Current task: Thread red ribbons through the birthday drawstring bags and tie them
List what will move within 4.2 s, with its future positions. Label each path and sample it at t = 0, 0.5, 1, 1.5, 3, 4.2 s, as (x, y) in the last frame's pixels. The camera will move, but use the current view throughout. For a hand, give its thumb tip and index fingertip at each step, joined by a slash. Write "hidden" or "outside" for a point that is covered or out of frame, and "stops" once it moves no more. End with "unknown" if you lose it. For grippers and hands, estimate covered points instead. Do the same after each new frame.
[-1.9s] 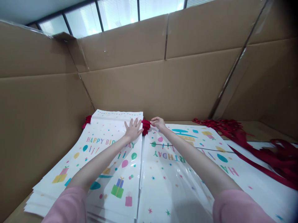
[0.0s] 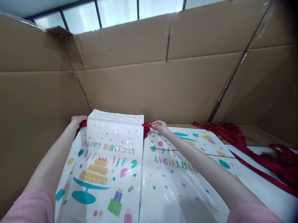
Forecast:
white birthday drawstring bag: (103, 166) (103, 166) (103, 165) (101, 165) (97, 162) (97, 162)
red ribbon: hidden hidden hidden hidden outside (189, 108)
right hand: (150, 125)/(153, 125) (150, 125)/(153, 124) (154, 124)/(156, 124) (166, 146)/(162, 146) outside outside/(283, 168)

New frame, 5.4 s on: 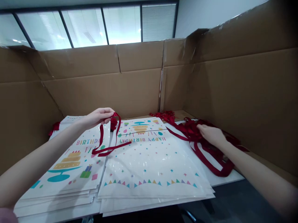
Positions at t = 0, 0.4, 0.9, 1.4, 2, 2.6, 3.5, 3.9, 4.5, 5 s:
red ribbon: (112, 127) (141, 125) (138, 132) (163, 128) (164, 143) (173, 139) (169, 146) (168, 147) stops
thin metal threading rod: (142, 131) (142, 131) (142, 131) (142, 131) (142, 131) (147, 130) (145, 132) (132, 148) (129, 153) (129, 157)
left hand: (114, 114)/(114, 117) (142, 122)/(139, 126) (114, 134)/(112, 137) (113, 137)/(110, 139) (131, 138)/(128, 140) (151, 135)/(149, 138) (135, 130)/(133, 132) (121, 148)/(119, 153) (117, 153)/(115, 158) (119, 157)/(117, 162)
right hand: (200, 130)/(198, 130) (156, 122)/(152, 125) (163, 131)/(170, 136) (213, 119)/(219, 120) (197, 118)/(198, 116) (147, 129)/(146, 136) (187, 150)/(187, 156) (186, 153)/(184, 154) (186, 154)/(185, 156) (185, 155)/(184, 156)

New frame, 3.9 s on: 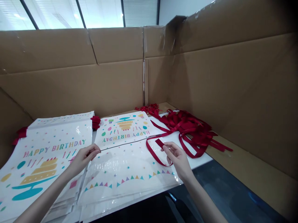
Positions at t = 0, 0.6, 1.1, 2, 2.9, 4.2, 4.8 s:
red ribbon: (148, 142) (148, 143) (148, 144) (155, 158) (232, 156) (197, 182) (195, 183)
thin metal threading rod: (116, 146) (113, 152) (113, 156) (129, 161) (206, 115) (192, 182) (188, 185)
left hand: (100, 150)/(98, 155) (95, 156)/(94, 161) (98, 160)/(96, 165) (101, 186)/(99, 194) (167, 202)/(167, 200) (168, 167)/(167, 159) (167, 163)/(168, 162)
right hand: (163, 146)/(163, 147) (163, 148)/(163, 149) (162, 149)/(163, 149) (169, 149)/(165, 147) (224, 121)/(223, 132) (175, 164)/(181, 164) (174, 161)/(177, 162)

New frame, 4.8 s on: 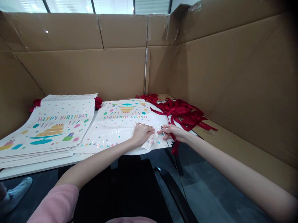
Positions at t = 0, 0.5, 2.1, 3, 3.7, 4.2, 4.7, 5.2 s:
thin metal threading rod: (173, 158) (174, 161) (170, 140) hidden (209, 149) (209, 149) (200, 145) (200, 144)
left hand: (155, 131)/(156, 132) (156, 133)/(156, 132) (156, 133)/(155, 134) (156, 137)/(157, 135) (156, 140)/(156, 139) stops

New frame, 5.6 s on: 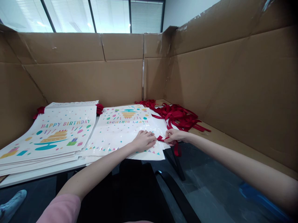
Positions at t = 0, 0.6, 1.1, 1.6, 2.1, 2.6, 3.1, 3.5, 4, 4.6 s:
red ribbon: (176, 147) (177, 146) (178, 144) (174, 144) (174, 145) (175, 145) (179, 138) (169, 138) (172, 140) (163, 136)
thin metal threading rod: (196, 142) (206, 144) (199, 138) (194, 136) (198, 142) (198, 146) (193, 141) (185, 142) (170, 141) (148, 137)
left hand: (156, 142)/(157, 141) (156, 143)/(158, 136) (159, 144)/(157, 138) (159, 144)/(159, 135) unknown
right hand: (163, 143)/(168, 140) (165, 140)/(163, 135) (164, 138)/(162, 135) (160, 138)/(157, 134) (161, 139)/(160, 135) (164, 140)/(164, 136) (190, 146)/(191, 145) (173, 142)/(173, 141) (178, 145)/(181, 144) (161, 139)/(159, 138)

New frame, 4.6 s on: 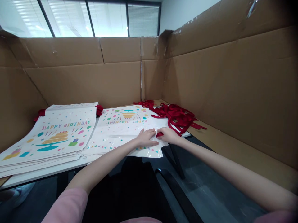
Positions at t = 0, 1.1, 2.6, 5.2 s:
red ribbon: (161, 134) (165, 136) (172, 131) hidden
thin metal threading rod: (147, 136) (130, 135) (126, 135) hidden
left hand: (159, 144)/(158, 133) (164, 145)/(163, 133) (100, 137)/(98, 138) unknown
right hand: (160, 138)/(158, 136) (168, 137)/(166, 138) (150, 133)/(149, 127) (136, 162)/(129, 147)

